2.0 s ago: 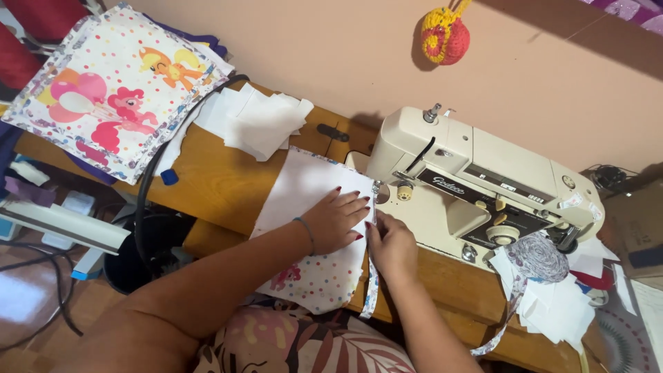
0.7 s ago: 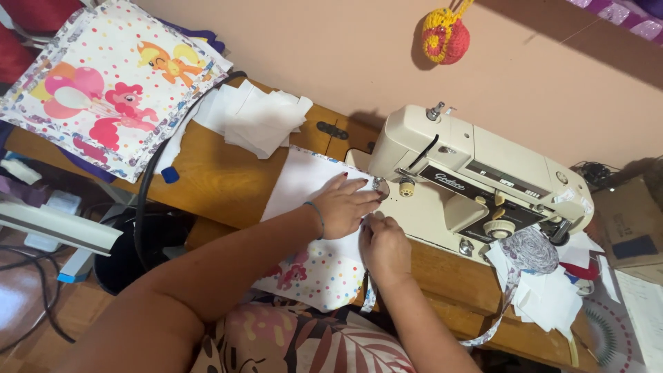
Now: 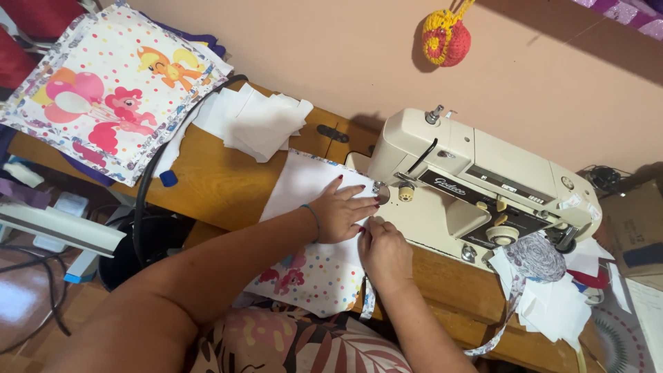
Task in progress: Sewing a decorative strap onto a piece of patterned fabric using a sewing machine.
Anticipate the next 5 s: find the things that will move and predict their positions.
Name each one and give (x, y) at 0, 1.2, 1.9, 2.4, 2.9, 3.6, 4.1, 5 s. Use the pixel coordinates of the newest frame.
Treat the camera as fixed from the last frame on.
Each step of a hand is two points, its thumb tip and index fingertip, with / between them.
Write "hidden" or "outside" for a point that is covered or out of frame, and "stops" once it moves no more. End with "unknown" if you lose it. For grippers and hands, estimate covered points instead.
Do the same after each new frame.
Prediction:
white polka-dot pony fabric panel: (311, 230) (316, 218) (317, 215) (318, 212) (320, 214) (316, 215) (318, 215) (321, 204)
patterned fabric strap: (369, 293) (374, 283) (377, 279) (373, 278) (372, 279) (369, 295) (371, 293) (376, 288)
left hand: (356, 227)/(374, 209) (362, 216)/(375, 196) (357, 251)/(365, 235) (357, 237)/(354, 234) (362, 240)/(369, 214) (356, 224)/(375, 207) (356, 224)/(374, 208) (360, 213)/(378, 198)
right hand: (363, 233)/(370, 223) (371, 218)/(374, 210) (377, 230)/(378, 219) (378, 231)/(376, 219) (375, 225)/(375, 218) (368, 234)/(372, 221) (369, 230)/(372, 221) (373, 218)/(376, 216)

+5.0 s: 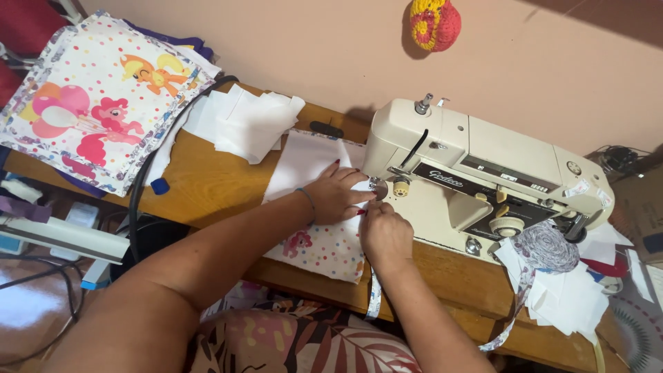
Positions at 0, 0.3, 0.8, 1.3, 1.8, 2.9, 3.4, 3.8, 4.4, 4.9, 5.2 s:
white polka-dot pony fabric panel: (316, 204) (316, 204) (315, 199) (322, 196) (318, 199) (316, 198) (315, 198) (301, 191) (313, 204) (315, 199) (316, 199)
patterned fabric strap: (375, 288) (378, 289) (376, 284) (374, 292) (372, 293) (367, 294) (366, 295) (355, 282) (372, 284) (374, 279) (373, 278)
left hand: (357, 211)/(374, 195) (354, 225)/(366, 194) (350, 221)/(365, 191) (355, 220)/(369, 191) (350, 217)/(360, 189) (349, 219)/(358, 191) (348, 218)/(358, 191) (336, 220)/(346, 187) (344, 273)/(354, 249) (346, 252)/(355, 250) (346, 255)/(355, 252)
right hand: (369, 216)/(373, 214) (371, 212)/(374, 200) (369, 211)/(372, 198) (372, 212)/(376, 204) (372, 214)/(371, 211) (367, 214)/(367, 212) (367, 213)/(367, 214) (356, 208)/(354, 205) (370, 225)/(369, 212) (376, 228)/(374, 215) (376, 227)/(375, 215)

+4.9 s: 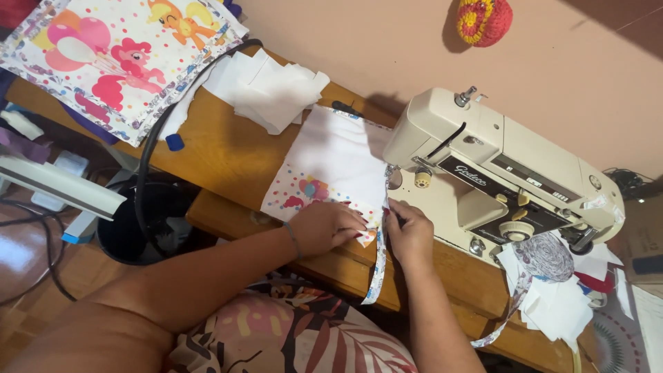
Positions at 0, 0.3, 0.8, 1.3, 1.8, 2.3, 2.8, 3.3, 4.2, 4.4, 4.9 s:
patterned fabric strap: (379, 263) (378, 262) (374, 264) (371, 264) (370, 265) (371, 264) (371, 267) (370, 270) stops
left hand: (357, 233)/(366, 232) (358, 235)/(366, 234) (359, 245)/(367, 239) (360, 249)/(369, 227) (364, 254)/(368, 247) (367, 234)/(379, 212) (368, 237)/(380, 212) (369, 239)/(381, 213) (369, 240)/(381, 216) (368, 240)/(379, 219) (365, 242)/(380, 210)
right hand: (388, 213)/(387, 200) (388, 212)/(388, 201) (387, 215)/(387, 205) (384, 227)/(388, 213) (380, 229)/(387, 213) (380, 225)/(386, 211) (379, 224)/(385, 210) (376, 225)/(382, 213) stops

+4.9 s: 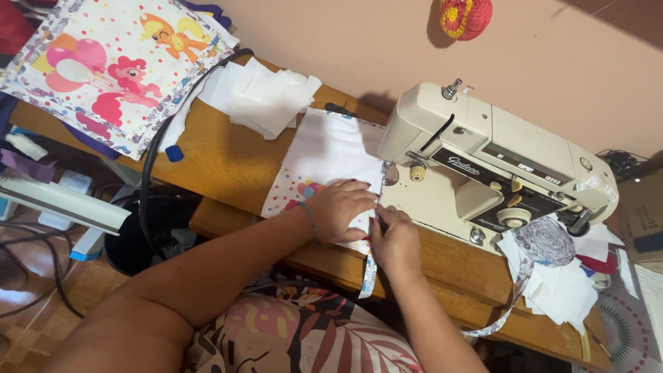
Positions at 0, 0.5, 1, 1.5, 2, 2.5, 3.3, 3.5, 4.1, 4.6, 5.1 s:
white polka-dot pony fabric panel: (329, 179) (328, 178) (328, 178) (327, 178) (329, 175) (330, 169) (336, 160) stops
left hand: (364, 236)/(376, 205) (361, 213)/(384, 189) (362, 213)/(382, 192) (361, 212)/(382, 193) (362, 207)/(383, 188) (366, 198)/(385, 181) (364, 206)/(374, 180) (365, 205)/(374, 179) (366, 219)/(370, 211) (368, 218)/(370, 214) (368, 214)/(381, 195)
right hand: (372, 221)/(376, 207) (371, 223)/(375, 210) (373, 222)/(376, 205) (372, 221)/(376, 204) (374, 215)/(379, 200) (376, 206)/(381, 193) (379, 192)/(383, 181) (379, 196)/(383, 183) (384, 218)/(386, 205) (384, 216)/(382, 204) (377, 217)/(383, 206)

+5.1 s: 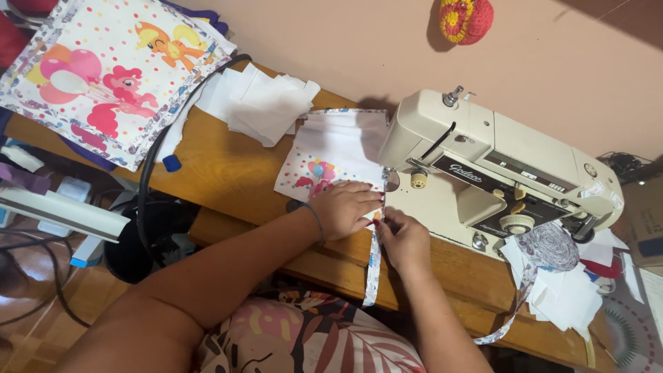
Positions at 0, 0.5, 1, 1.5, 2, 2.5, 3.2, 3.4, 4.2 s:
patterned fabric strap: (374, 264) (372, 269) (372, 281) (374, 286) (376, 288) (374, 287) (371, 286) (371, 283) (370, 280)
right hand: (378, 224)/(384, 213) (373, 231)/(379, 219) (372, 242)/(375, 232) (370, 241)/(369, 238) (368, 246)/(368, 235) (365, 248)/(367, 235) (369, 251)/(370, 235) (367, 249)/(373, 235) (360, 248)/(374, 231)

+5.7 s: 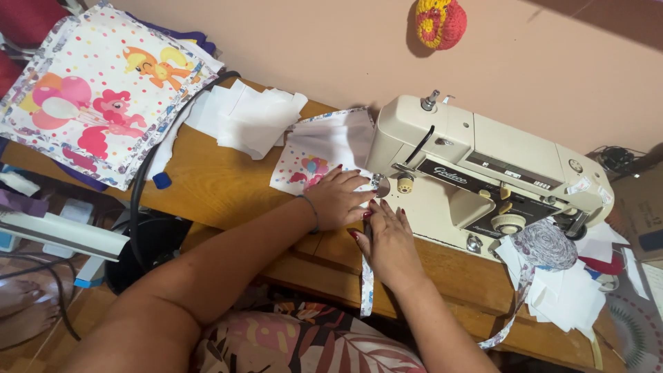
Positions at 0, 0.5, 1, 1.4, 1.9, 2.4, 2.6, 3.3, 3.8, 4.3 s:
patterned fabric strap: (367, 278) (369, 276) (372, 276) (371, 282) (376, 291) (380, 291) (381, 289) (377, 282) (375, 282) (373, 277)
right hand: (352, 235)/(369, 222) (355, 225)/(372, 212) (358, 225)/(372, 209) (360, 231)/(373, 210) (365, 230)/(370, 213) (361, 228)/(369, 213) (360, 229)/(370, 212) (360, 224)/(372, 206) (363, 226)/(373, 203) (373, 234)/(379, 217)

